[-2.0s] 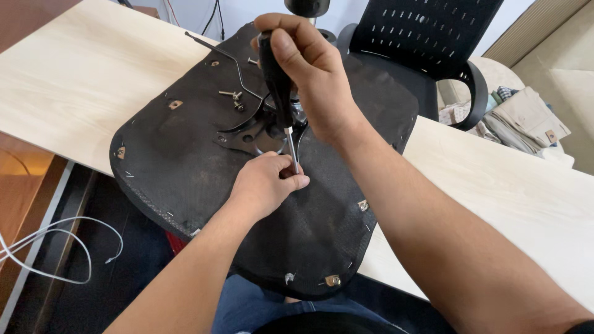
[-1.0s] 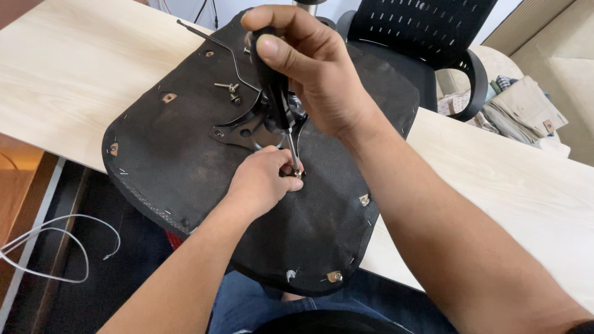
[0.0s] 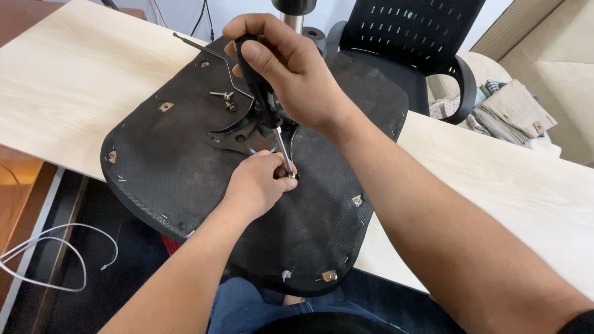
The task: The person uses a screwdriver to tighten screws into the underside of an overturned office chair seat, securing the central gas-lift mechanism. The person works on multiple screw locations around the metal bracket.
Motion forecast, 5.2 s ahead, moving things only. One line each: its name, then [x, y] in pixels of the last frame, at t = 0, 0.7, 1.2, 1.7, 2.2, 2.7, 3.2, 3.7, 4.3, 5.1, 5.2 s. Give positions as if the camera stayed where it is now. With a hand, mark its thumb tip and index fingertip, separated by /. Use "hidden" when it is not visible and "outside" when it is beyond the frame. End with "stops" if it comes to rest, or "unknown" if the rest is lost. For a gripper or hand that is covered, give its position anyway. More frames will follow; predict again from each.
left hand: [292, 183]/[291, 177] [292, 168]/[297, 148] [294, 114]/[272, 93] [290, 106]/[272, 81] [285, 105]/[271, 94] [288, 104]/[278, 92] [293, 107]/[274, 84] [282, 108]/[278, 100] [283, 111]/[269, 88] [277, 111]/[273, 93] [281, 120]/[279, 107]
right hand: [250, 53]/[235, 38] [245, 58]/[238, 21] [234, 69]/[231, 30] [244, 69]/[244, 24] [263, 46]/[248, 10] [259, 54]/[250, 13] [255, 63]/[248, 24] [262, 57]/[253, 19] [255, 75]/[261, 57] [271, 77]/[265, 58] [274, 74]/[268, 56]

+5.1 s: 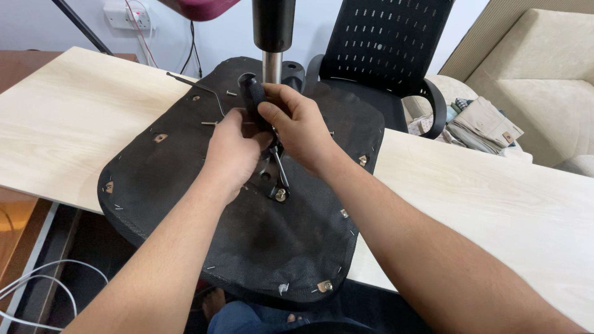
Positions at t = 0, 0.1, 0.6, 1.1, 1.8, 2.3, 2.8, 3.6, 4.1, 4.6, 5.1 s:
black-handled screwdriver: [265, 130] [267, 128] [314, 121] [325, 195] [313, 210] [312, 214] [311, 218] stops
left hand: [268, 133]/[263, 118] [272, 142]/[270, 130] [275, 195]/[275, 179] [287, 195]/[273, 195] [285, 199]/[282, 190] [284, 197]/[283, 189] [281, 198]/[275, 193] [281, 195]/[272, 194] [284, 192]/[278, 190] [285, 194]/[285, 190] [287, 193]/[278, 192]
right hand: [261, 104]/[255, 88] [264, 101]/[257, 86] [330, 90]/[321, 78] [330, 140]/[319, 156] [292, 170]/[302, 179] [283, 182]/[293, 182] [280, 185]/[292, 185] [284, 186]/[294, 159] [284, 186]/[292, 166] stops

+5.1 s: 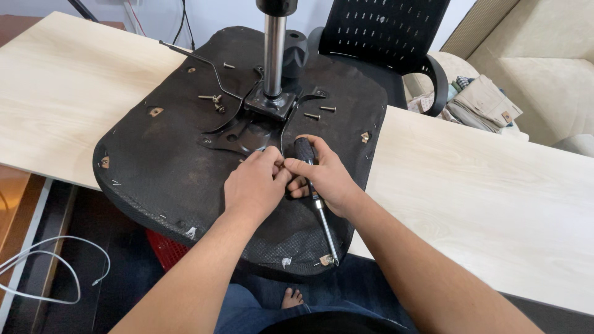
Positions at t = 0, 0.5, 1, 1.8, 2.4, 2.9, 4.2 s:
left hand: [288, 170]/[278, 170] [284, 171]/[274, 170] [284, 170]/[274, 172] [283, 172]/[271, 173] [283, 171]/[273, 167] [286, 172]/[278, 159] [281, 168]/[280, 156]

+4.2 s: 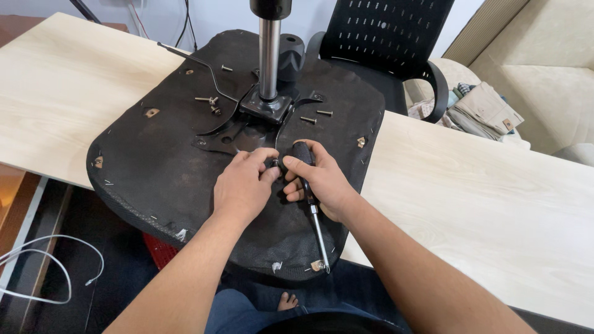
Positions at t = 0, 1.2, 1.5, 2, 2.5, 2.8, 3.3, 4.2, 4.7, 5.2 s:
black-handled screwdriver: [312, 204] [311, 205] [311, 205] [312, 204] [312, 203] [313, 203] [313, 204] [315, 214] [315, 216] [312, 220]
long metal screw: [276, 163] hidden hidden [263, 156] [270, 178] hidden hidden hidden hidden hidden
left hand: [274, 171]/[274, 159] [283, 172]/[271, 177] [284, 168]/[269, 176] [258, 149]/[259, 163] [269, 180]/[261, 177] [278, 189]/[275, 189] [230, 174]/[222, 167] [205, 179]/[183, 166] [214, 162]/[176, 150] [211, 157]/[180, 147]
right hand: [287, 158]/[294, 146] [286, 158]/[292, 148] [288, 154]/[291, 147] [288, 155]/[294, 146] [288, 154]/[293, 145] [290, 153]/[294, 144] [289, 154]/[294, 145] [286, 168]/[294, 155] stops

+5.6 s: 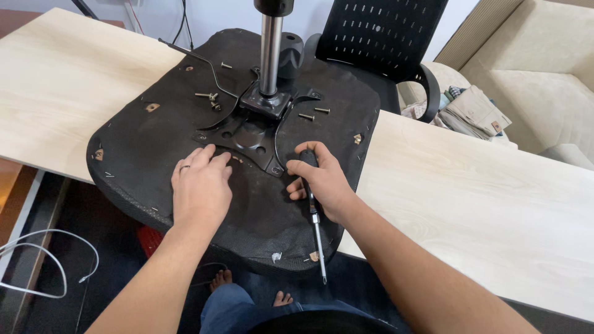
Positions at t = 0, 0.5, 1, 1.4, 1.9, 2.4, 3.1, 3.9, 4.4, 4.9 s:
black-handled screwdriver: [315, 213] [316, 213] [315, 213] [315, 209] [362, 164] [336, 169] [318, 169] [322, 166] [327, 159] [373, 135]
left hand: [229, 168]/[227, 154] [221, 184]/[214, 149] [220, 156]/[212, 154] [216, 160]/[211, 153] [183, 190]/[116, 209] [175, 179]/[109, 189] [262, 169]/[253, 146] [295, 185]/[289, 176] [297, 176]/[295, 175] [323, 178]/[324, 172]
right hand: [289, 163]/[296, 151] [290, 164]/[295, 151] [290, 163]/[296, 150] [302, 154]/[307, 145] [411, 138]/[383, 139] [383, 134]/[361, 140] [357, 129]/[343, 142] [359, 124]/[351, 136] [362, 121]/[355, 134] [404, 95]/[401, 99]

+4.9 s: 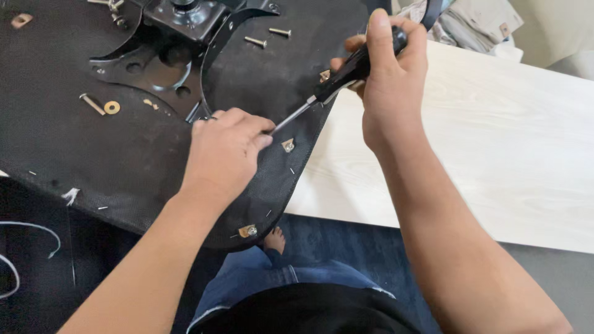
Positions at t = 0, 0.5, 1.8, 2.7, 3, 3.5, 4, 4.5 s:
black-handled screwdriver: [334, 82] [322, 84] [292, 80] [294, 70] [290, 63] [289, 71] [298, 78] [313, 86]
left hand: [268, 138]/[271, 129] [284, 143]/[287, 140] [292, 149]/[287, 146] [296, 149]/[286, 148] [295, 150]/[286, 148] [298, 152]/[281, 149] [292, 161]/[285, 146] [282, 155]/[283, 143]
right hand: [382, 18]/[380, 24] [322, 30]/[346, 15] [273, 41]/outside [290, 16]/outside [273, 1]/outside [269, 7]/outside [290, 14]/outside [321, 27]/[307, 1]

